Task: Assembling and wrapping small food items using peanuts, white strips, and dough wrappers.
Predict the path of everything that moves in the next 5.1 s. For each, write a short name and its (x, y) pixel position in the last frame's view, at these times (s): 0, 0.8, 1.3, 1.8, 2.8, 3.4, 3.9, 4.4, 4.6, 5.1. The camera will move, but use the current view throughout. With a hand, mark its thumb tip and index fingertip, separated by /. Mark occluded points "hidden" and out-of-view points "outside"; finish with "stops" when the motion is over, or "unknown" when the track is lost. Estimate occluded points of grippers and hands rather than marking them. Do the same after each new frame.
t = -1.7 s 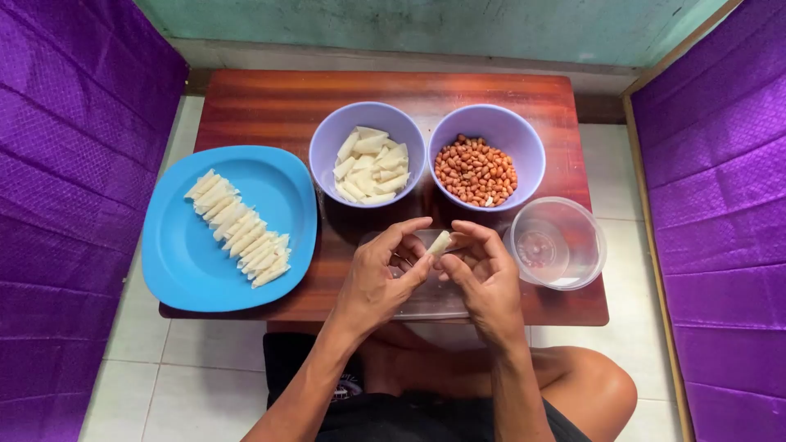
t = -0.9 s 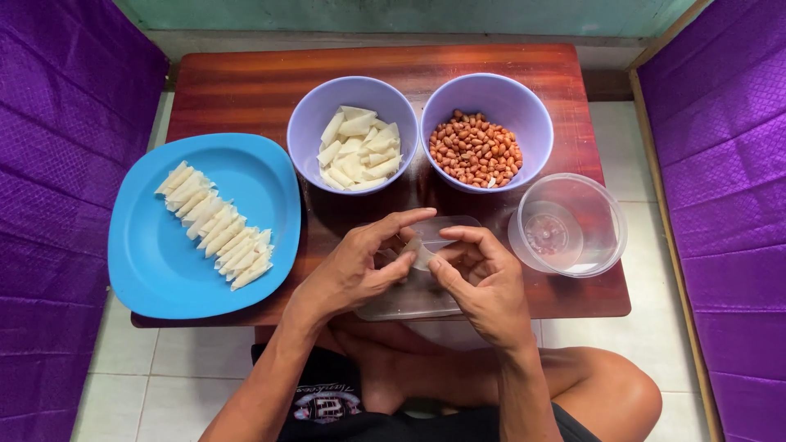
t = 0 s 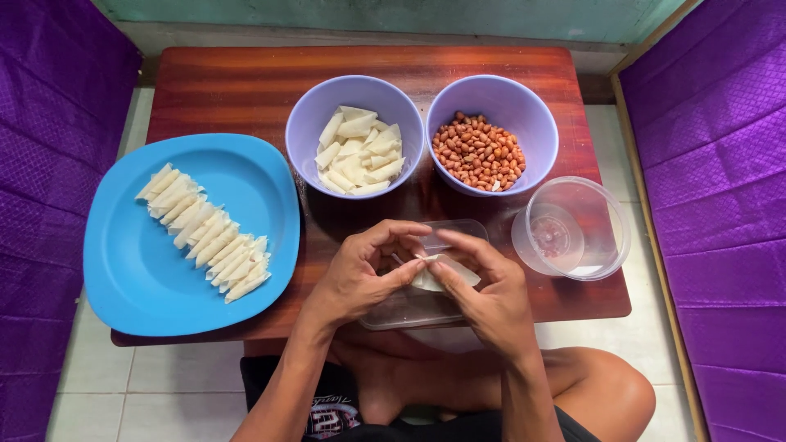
white triangular dough wrapper: (440, 273) (429, 262) (423, 256) (442, 257) (448, 245) (437, 259) (438, 263) (435, 254) stops
left hand: (425, 267)/(431, 228) (432, 282)/(430, 214) (418, 245)/(422, 259) (432, 256)/(431, 260) (420, 252)/(431, 236) (421, 257)/(424, 242) (418, 252)/(430, 243) (434, 262)/(437, 237) (430, 252)/(436, 250) (426, 252)/(435, 250)
right hand: (431, 269)/(437, 233) (439, 259)/(430, 247) (434, 262)/(431, 250) (454, 245)/(441, 248) (470, 261)/(453, 253) (451, 265)/(466, 220) (457, 257)/(449, 255) (463, 256)/(449, 270) (467, 258)/(448, 277) (454, 261)/(447, 249)

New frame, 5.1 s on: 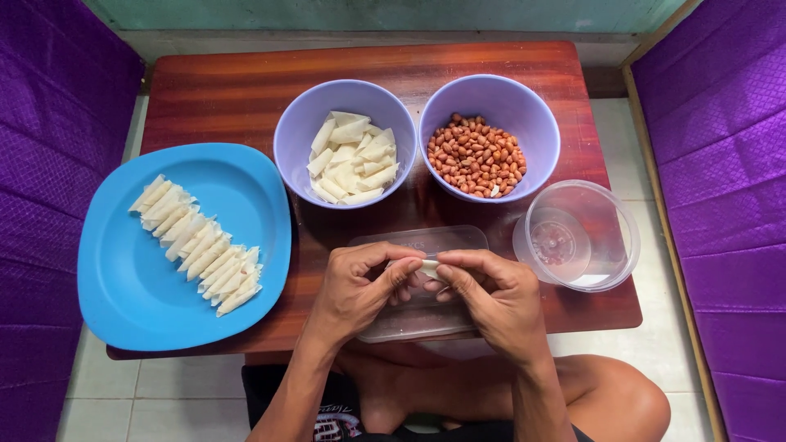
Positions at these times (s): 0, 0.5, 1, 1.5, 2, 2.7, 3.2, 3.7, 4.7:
white triangular dough wrapper: (430, 266) (431, 262) (431, 268) (435, 273) (430, 271) (424, 266) (439, 259) (421, 272) (410, 261)
left hand: (415, 265)/(425, 262) (412, 274)/(421, 248) (401, 264)/(415, 249) (418, 276)/(423, 254) (414, 270)/(421, 258) (406, 258)/(412, 244) (411, 269)/(413, 242) (413, 296)/(414, 283) (433, 102)/(455, 95)
right hand: (444, 274)/(438, 261) (454, 270)/(451, 253) (455, 274)/(448, 257) (457, 276)/(444, 275) (444, 277)/(437, 261) (434, 281)/(432, 256) (461, 264)/(455, 251) (438, 297)/(434, 288) (488, 152)/(475, 141)

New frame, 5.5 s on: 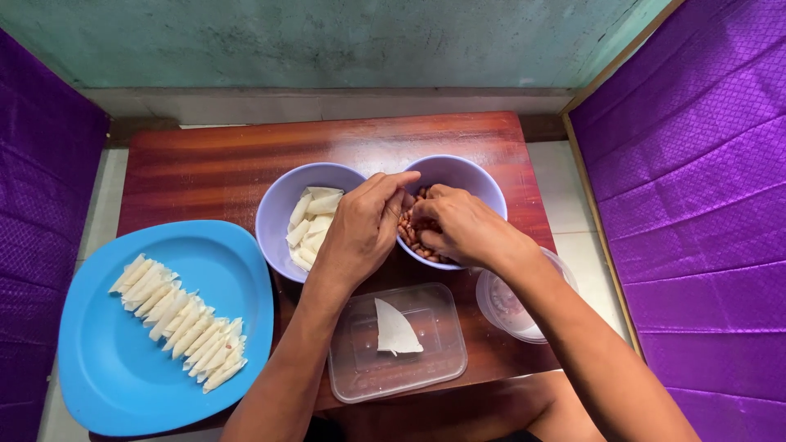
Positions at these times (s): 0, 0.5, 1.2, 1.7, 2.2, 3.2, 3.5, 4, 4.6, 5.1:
left hand: (399, 191)/(422, 177) (396, 192)/(422, 179) (396, 193)/(422, 180) (396, 193)/(422, 180) (398, 195)/(423, 180) (402, 198)/(421, 183) (403, 198)/(422, 183) (405, 203)/(420, 189) (405, 359)/(403, 336) (399, 373)/(398, 369)
right hand: (429, 237)/(419, 221) (480, 211)/(470, 210) (468, 206)/(458, 212) (488, 208)/(475, 210) (445, 234)/(441, 233) (453, 216)/(454, 221) (454, 213)/(458, 223) (451, 235)/(453, 244) (432, 352)/(421, 353) (419, 364)/(414, 361)

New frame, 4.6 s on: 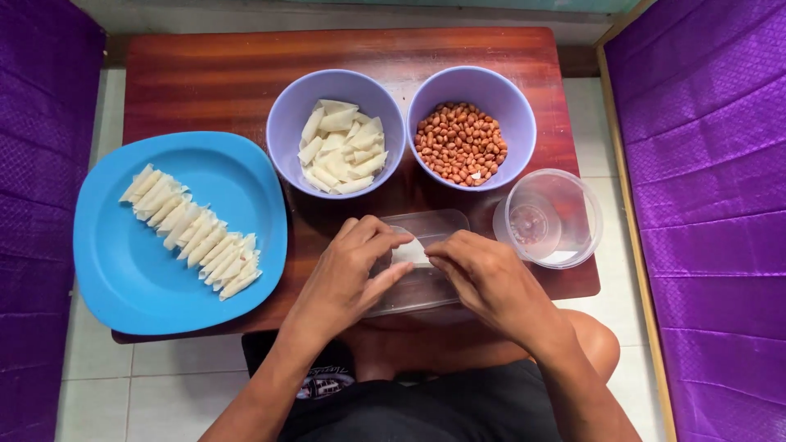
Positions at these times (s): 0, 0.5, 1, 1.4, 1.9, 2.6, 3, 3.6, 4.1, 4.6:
white triangular dough wrapper: (410, 252) (409, 259) (410, 272) (408, 260) (410, 259) (408, 258) (411, 257) stops
left hand: (411, 267)/(410, 245) (404, 284)/(403, 281) (415, 300)/(413, 283) (405, 287)/(406, 285) (406, 282)/(406, 280) (409, 278)/(406, 276) (408, 281)/(406, 279) (411, 276)/(406, 275) (413, 273)/(411, 272) (413, 268)/(409, 270)
right hand: (438, 259)/(428, 260) (425, 274)/(419, 271) (454, 251)/(446, 251) (425, 273)/(422, 273) (418, 290)/(415, 278) (418, 281)/(414, 281) (416, 275)/(417, 274) (422, 273)/(420, 273) (429, 272)/(418, 267) (425, 268)/(422, 267)

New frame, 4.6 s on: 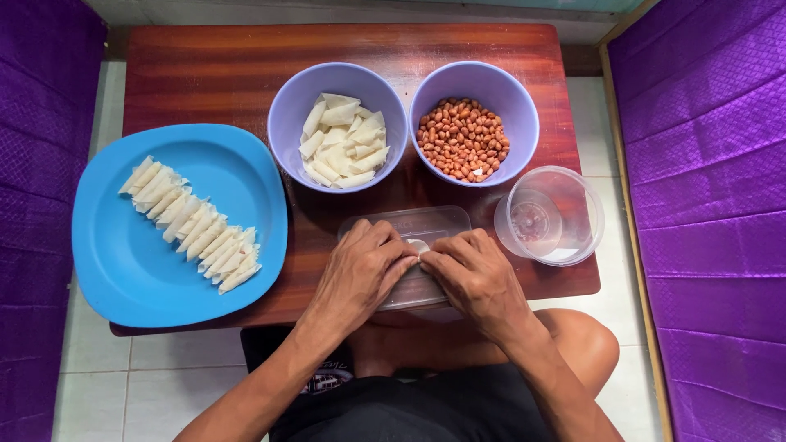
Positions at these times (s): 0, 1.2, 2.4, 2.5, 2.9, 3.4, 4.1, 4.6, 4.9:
white triangular dough wrapper: (418, 247) (413, 243) (416, 252) (416, 248) (413, 236) stops
left hand: (414, 258)/(410, 261) (411, 251)/(408, 250) (416, 256)/(427, 240) (417, 251)/(419, 238) (421, 242)/(410, 236) (419, 240)/(414, 234) (424, 254)/(408, 243) (412, 242)/(415, 232) (414, 242)/(410, 233)
right hand: (426, 259)/(424, 258) (425, 252)/(418, 250) (426, 242)/(415, 261) (430, 236)/(414, 237) (418, 251)/(419, 225) (413, 245)/(413, 227) (428, 243)/(411, 239) (426, 244)/(411, 237) (430, 243)/(414, 233)

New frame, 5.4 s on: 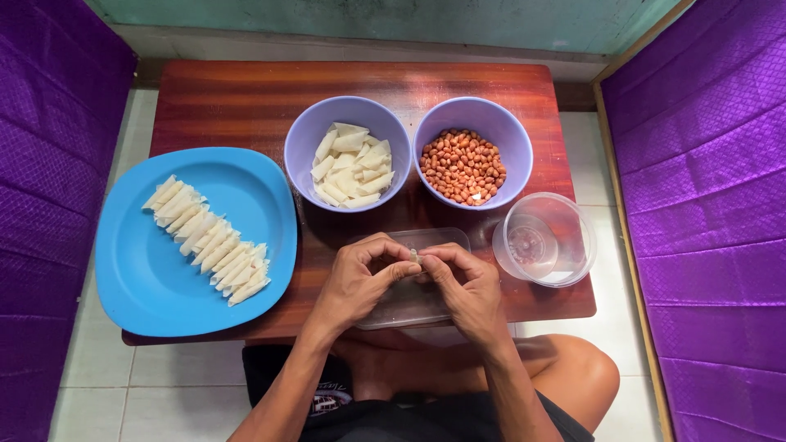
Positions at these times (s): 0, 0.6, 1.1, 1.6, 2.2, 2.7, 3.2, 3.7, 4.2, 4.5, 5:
white triangular dough wrapper: (415, 258) (460, 238) (473, 258) (449, 262) (375, 306) (318, 318) (286, 322) (259, 319) (174, 277) (119, 203) (135, 199)
left hand: (419, 268)/(413, 264) (462, 255)/(459, 245) (470, 275)/(469, 261) (453, 281)/(452, 261) (382, 328)/(368, 315) (300, 331)/(301, 324) (264, 344)/(254, 335) (243, 343)/(228, 331) (165, 288)/(160, 280) (109, 210)/(116, 206) (122, 208)/(133, 206)
right hand: (427, 260)/(417, 257) (518, 254)/(537, 227) (487, 269)/(485, 246) (464, 283)/(450, 271) (395, 308)/(390, 309) (340, 310)/(334, 313) (315, 308)/(309, 310) (287, 307)/(285, 306) (195, 280)/(186, 270) (130, 199)/(122, 199) (148, 194)/(143, 195)

